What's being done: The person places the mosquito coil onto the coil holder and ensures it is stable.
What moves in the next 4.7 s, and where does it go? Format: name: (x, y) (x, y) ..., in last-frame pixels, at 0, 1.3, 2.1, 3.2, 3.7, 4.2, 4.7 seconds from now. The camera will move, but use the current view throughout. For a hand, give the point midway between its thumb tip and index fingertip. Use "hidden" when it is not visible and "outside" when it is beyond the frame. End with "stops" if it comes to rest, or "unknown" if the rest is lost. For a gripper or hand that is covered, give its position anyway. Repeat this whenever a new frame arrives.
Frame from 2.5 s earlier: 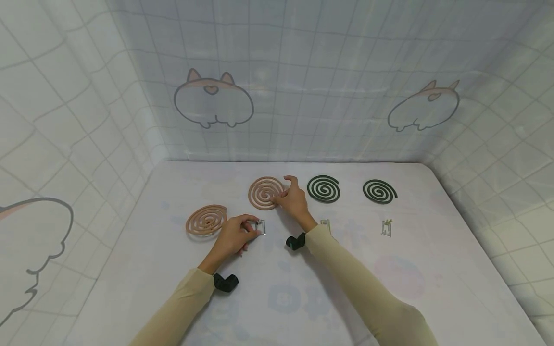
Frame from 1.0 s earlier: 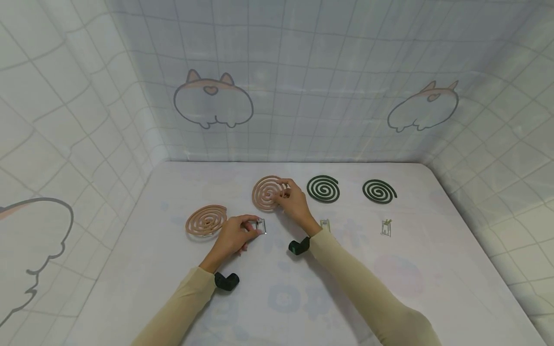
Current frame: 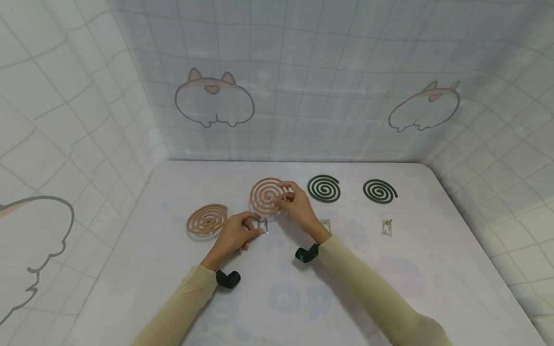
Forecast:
brown spiral mosquito coil: (268, 196) (262, 207) (262, 208) (261, 212) stops
right hand: (267, 193) (260, 209) (258, 210) (254, 215) stops

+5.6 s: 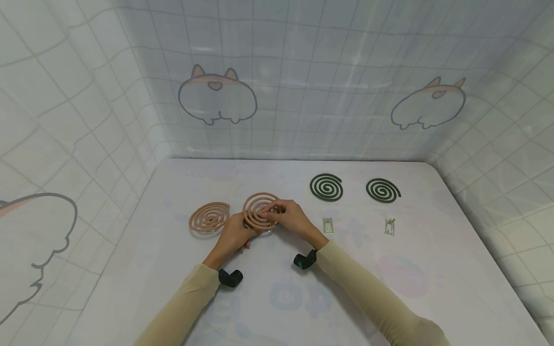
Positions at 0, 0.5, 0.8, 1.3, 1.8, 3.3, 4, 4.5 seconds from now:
left hand: (252, 227) (251, 228) (252, 227) (253, 227) (252, 225) (248, 216) (247, 218) (244, 219)
right hand: (255, 215) (255, 215) (255, 216) (255, 217) (256, 216) (259, 210) (265, 210) (269, 210)

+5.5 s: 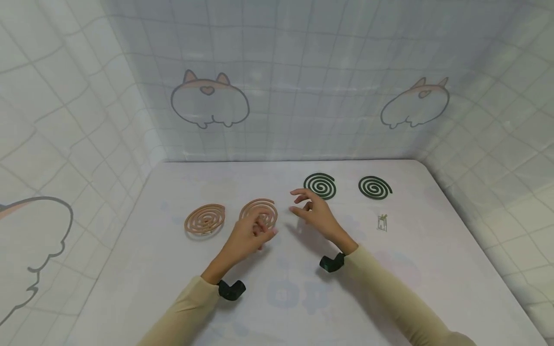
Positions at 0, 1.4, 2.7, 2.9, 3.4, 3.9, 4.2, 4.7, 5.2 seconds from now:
left hand: (267, 223) (306, 226) (313, 222) (314, 223) stops
right hand: (283, 202) (311, 194) (323, 186) stops

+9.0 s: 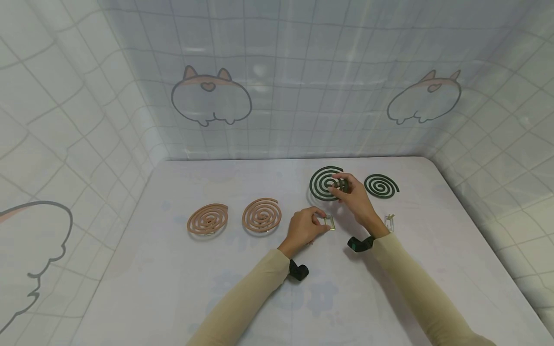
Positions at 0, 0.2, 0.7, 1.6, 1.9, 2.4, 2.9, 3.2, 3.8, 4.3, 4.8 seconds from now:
green spiral mosquito coil: (329, 184) (329, 185) (329, 189) (331, 198) (330, 200) (330, 203) (330, 206) stops
right hand: (325, 182) (325, 184) (327, 188) (329, 197) (329, 200) (328, 203) (327, 207) (329, 205) (329, 208) (326, 213) (326, 213)

